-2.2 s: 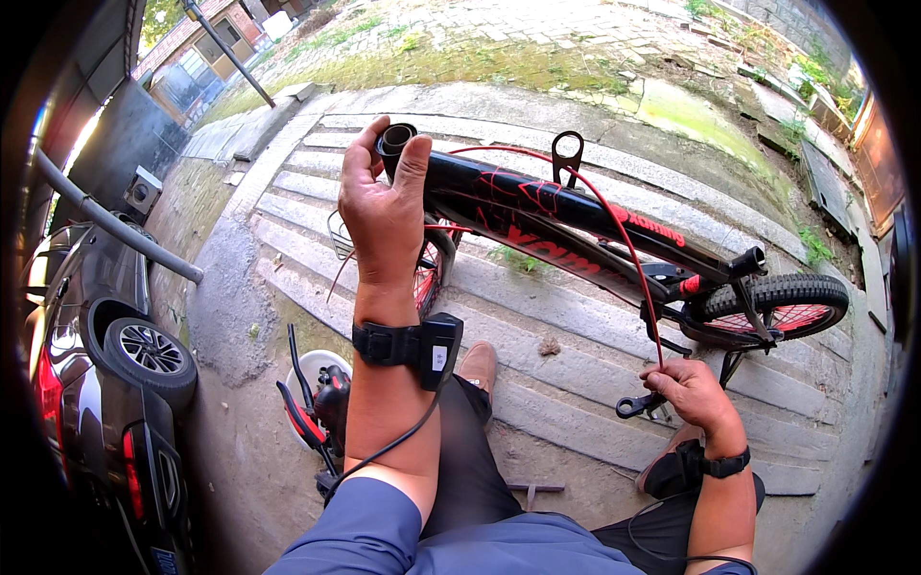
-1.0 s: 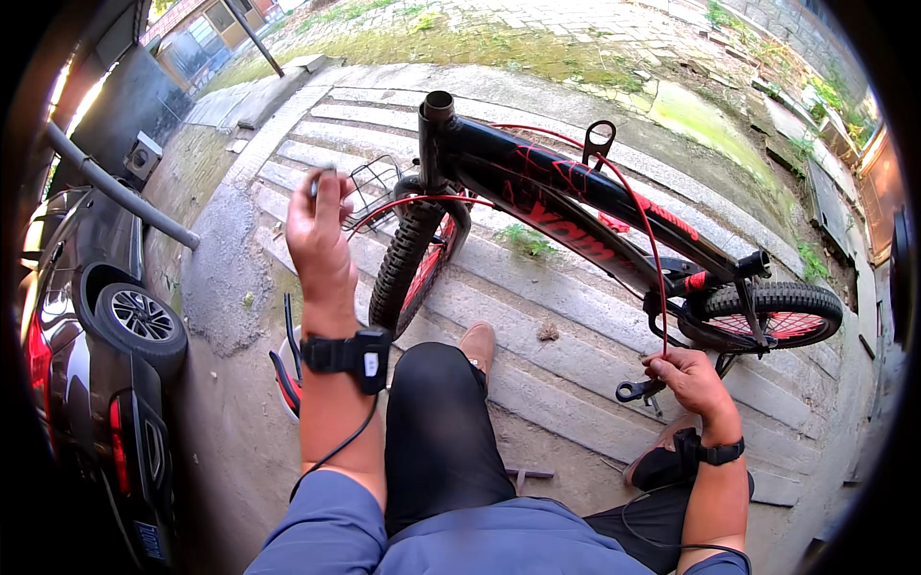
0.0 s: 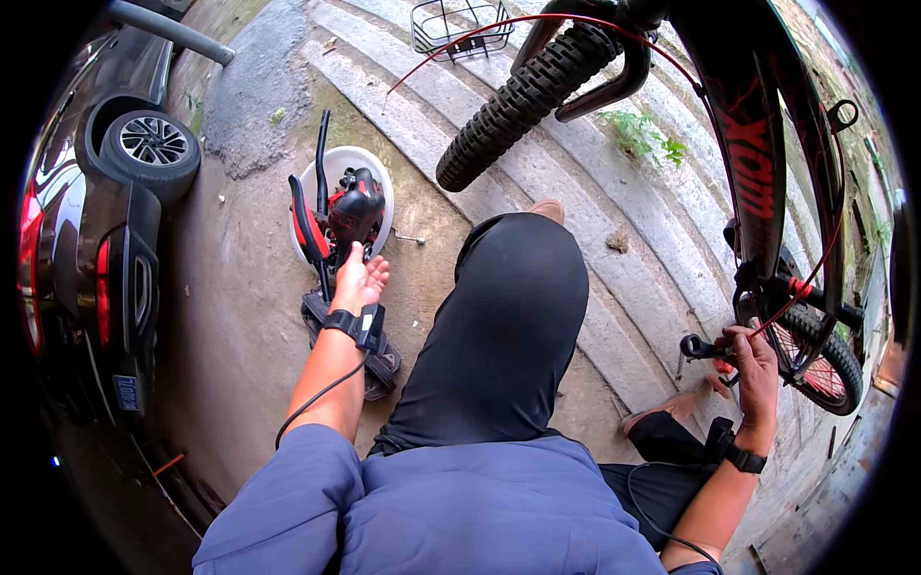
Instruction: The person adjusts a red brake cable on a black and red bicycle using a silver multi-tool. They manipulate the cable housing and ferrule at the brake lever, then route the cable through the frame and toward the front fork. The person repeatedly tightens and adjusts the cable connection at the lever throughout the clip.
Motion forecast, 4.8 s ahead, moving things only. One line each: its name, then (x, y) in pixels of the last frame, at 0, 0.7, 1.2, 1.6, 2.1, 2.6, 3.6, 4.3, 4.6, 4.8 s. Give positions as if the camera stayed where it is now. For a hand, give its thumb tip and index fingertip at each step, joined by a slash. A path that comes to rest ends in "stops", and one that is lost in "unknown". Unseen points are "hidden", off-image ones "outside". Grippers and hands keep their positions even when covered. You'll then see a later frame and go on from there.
black brake lever: (707, 349) (705, 364) (696, 391) (707, 411) (710, 397) (715, 400) (734, 402) (743, 415) (722, 395) (713, 371)
red brake cable: (839, 201) (805, 238) (784, 177) (790, 173) (788, 168) (797, 167) (804, 172) (818, 241) (800, 232) (781, 216)
black metal bracket with ring hole: (840, 116) (840, 116) (840, 116) (840, 116) (840, 116) (840, 116) (804, 85) (848, 192) stops
left hand: (354, 240)/(368, 252) (374, 201)/(381, 204) (777, 255)/(768, 227) (801, 286)/(799, 289) (806, 284)/(804, 287) (807, 270)/(804, 271) (823, 76)/(808, 62) (818, 259)/(833, 256) (737, 355)/(740, 345) (728, 354)/(732, 340)
right hand: (740, 334)/(728, 331) (735, 348)/(723, 341) (724, 371)/(714, 357) (732, 391)/(723, 375) (718, 399)/(718, 376) (725, 398)/(725, 374) (748, 401)/(747, 373) (760, 405)/(758, 372) (739, 389)/(731, 361) (722, 371)/(716, 341)

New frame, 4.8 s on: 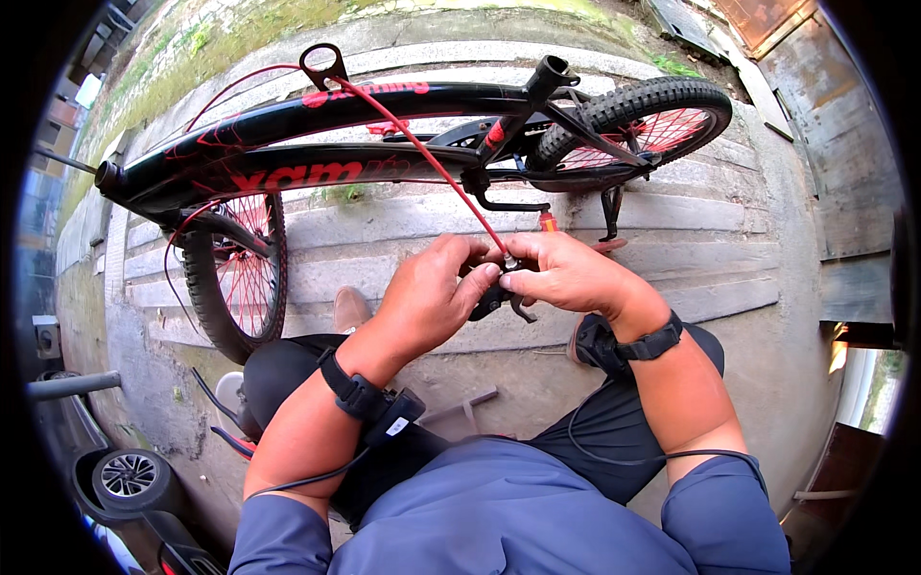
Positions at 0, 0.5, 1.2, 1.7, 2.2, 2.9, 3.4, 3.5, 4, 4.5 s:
black brake lever: (499, 292) (511, 266) (525, 254) (528, 240) (516, 231) (519, 248) stops
red brake cable: (400, 129) (405, 122) (429, 95) (437, 99) (447, 113) (444, 107) (443, 105) (442, 104) (441, 103) (435, 105)
left hand: (489, 269)/(486, 252) (492, 275)/(490, 243) (510, 278)/(511, 240) (507, 283)/(501, 252) stops
right hand: (504, 283)/(481, 266) (505, 275)/(489, 248) (521, 268)/(510, 245) (524, 251)/(525, 205) (517, 246)/(520, 202) (525, 245)/(522, 227) (523, 248)/(520, 228) (524, 249)/(521, 228) (520, 255)/(519, 227) (519, 258)/(517, 228)

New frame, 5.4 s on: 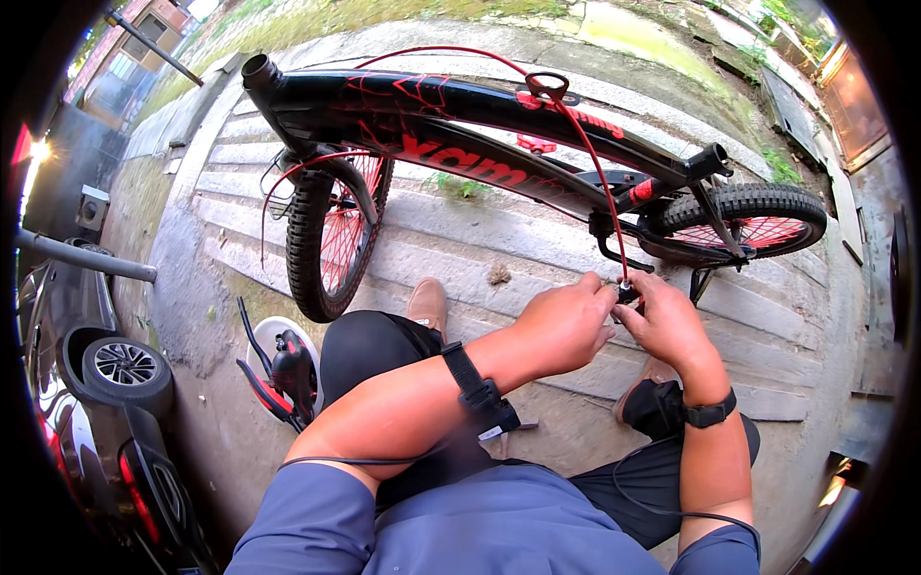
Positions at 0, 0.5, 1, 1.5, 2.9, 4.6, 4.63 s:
black brake lever: (625, 296) (614, 314) (632, 323) (632, 316) (591, 340) (591, 329) (591, 330)
red brake cable: (583, 137) (576, 141) (588, 136) (602, 136) (538, 138) stops
left hand: (607, 332)/(604, 307) (596, 313)/(596, 279) (608, 324)/(616, 310) (612, 293)/(604, 289) (529, 167)/(555, 213) (533, 177)/(564, 223) (535, 179)/(566, 223)
right hand: (619, 311)/(625, 281) (623, 311)/(624, 298) (649, 311)/(635, 297) (644, 306)/(623, 281) (558, 346)/(573, 324) (575, 338)/(571, 328) (575, 340)/(571, 328)

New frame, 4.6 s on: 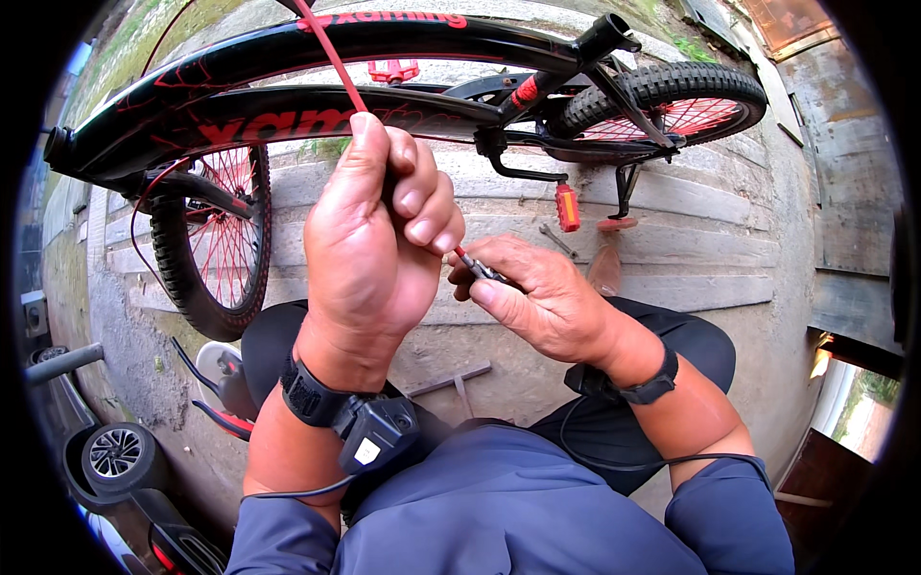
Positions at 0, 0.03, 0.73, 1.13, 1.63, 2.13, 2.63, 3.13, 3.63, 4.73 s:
black brake lever: (492, 276) (493, 276) (527, 258) (550, 240) (551, 245) (553, 249) (556, 250) (561, 254) (557, 259) (565, 256)
red brake cable: (338, 65) (339, 64) (386, 86) (421, 67) (413, 70) (408, 75) (403, 77) (381, 85) (382, 89) (377, 93)
left hand: (349, 114)/(401, 160) (353, 115)/(404, 159) (502, 254)/(503, 222) (499, 217)/(531, 187) (509, 226)/(540, 208) (512, 225)/(539, 213) (513, 229)/(536, 218) (505, 234)/(528, 222) (508, 246)/(532, 233) (508, 252)/(522, 238)
right hand: (473, 293)/(469, 279) (474, 295)/(469, 279) (532, 279)/(522, 233) (544, 258)/(550, 211) (543, 264)/(552, 219) (547, 266)/(555, 224) (553, 267)/(558, 229) (561, 271)/(564, 234) (558, 276)/(559, 241) (559, 269)/(564, 233)

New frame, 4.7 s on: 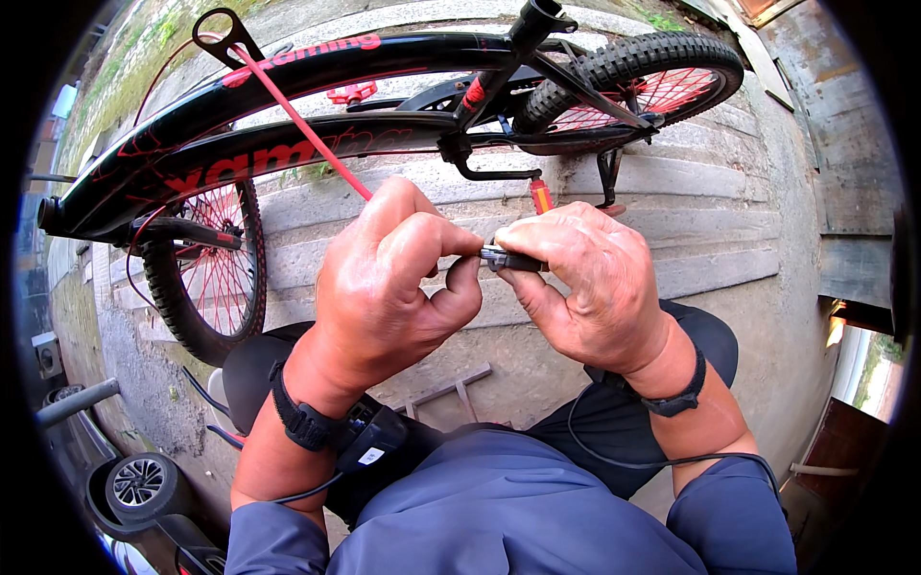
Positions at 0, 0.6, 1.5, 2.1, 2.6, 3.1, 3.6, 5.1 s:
black brake lever: (514, 260) (508, 279) (511, 283) (513, 283) (512, 289) (509, 291) (486, 282) (472, 278)
red brake cable: (305, 129) (309, 130) (281, 154) (281, 155) (280, 154) (283, 149) (310, 127) (281, 113)
left hand: (456, 263)/(463, 248) (449, 271)/(459, 259) (452, 286)/(458, 279) (454, 286)/(464, 276) (467, 293)/(473, 270) (463, 279)/(464, 250) (364, 184)/(422, 182) (322, 164)/(373, 168)
right hand: (513, 273)/(506, 237) (500, 289)/(499, 258) (500, 295)/(504, 268) (500, 299)/(501, 269) (497, 313)/(489, 267) (496, 316)/(485, 278) (478, 301)/(467, 271) (462, 294)/(440, 268)

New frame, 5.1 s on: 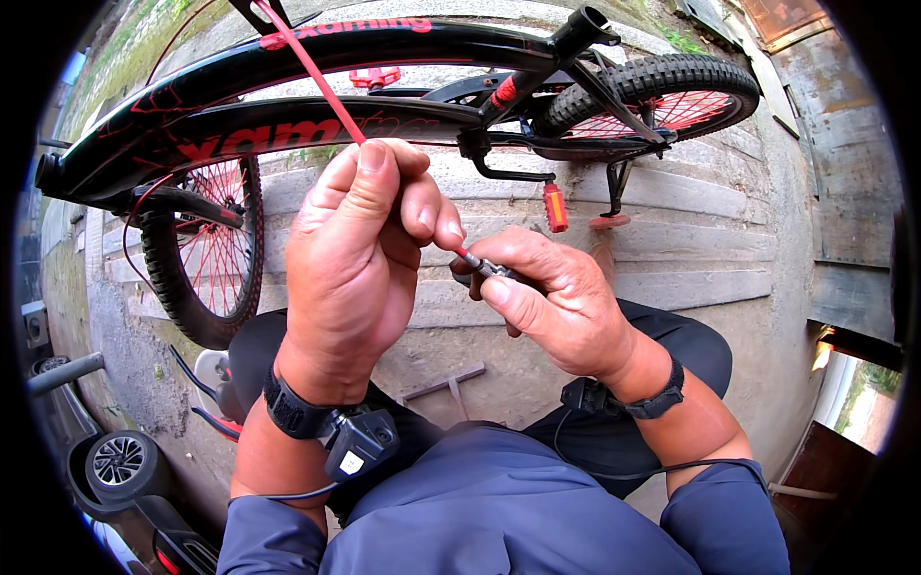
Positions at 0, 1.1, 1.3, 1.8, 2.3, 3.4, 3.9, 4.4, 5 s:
black brake lever: (498, 275) (497, 240) (482, 269) (314, 422) (298, 431) (304, 444) (318, 427) stops
red brake cable: (321, 83) (426, 2) (381, 10) (213, 217) (203, 249) (213, 219) (243, 199) (252, 192) (265, 196)
left hand: (363, 142)/(417, 153) (213, 370)/(216, 350) (234, 423)/(231, 412) (364, 472)/(265, 407) (297, 451)/(287, 405) (298, 459)/(294, 415) (321, 443)/(304, 409) (333, 430)/(299, 419) (335, 424)/(296, 418)
right hand: (488, 290)/(465, 263) (508, 209)/(484, 210) (492, 246)/(474, 244) (315, 382)/(308, 373) (301, 410)/(257, 392) (310, 428)/(275, 422) (317, 418)/(294, 409) (328, 411)/(316, 398) (323, 401)/(326, 380)

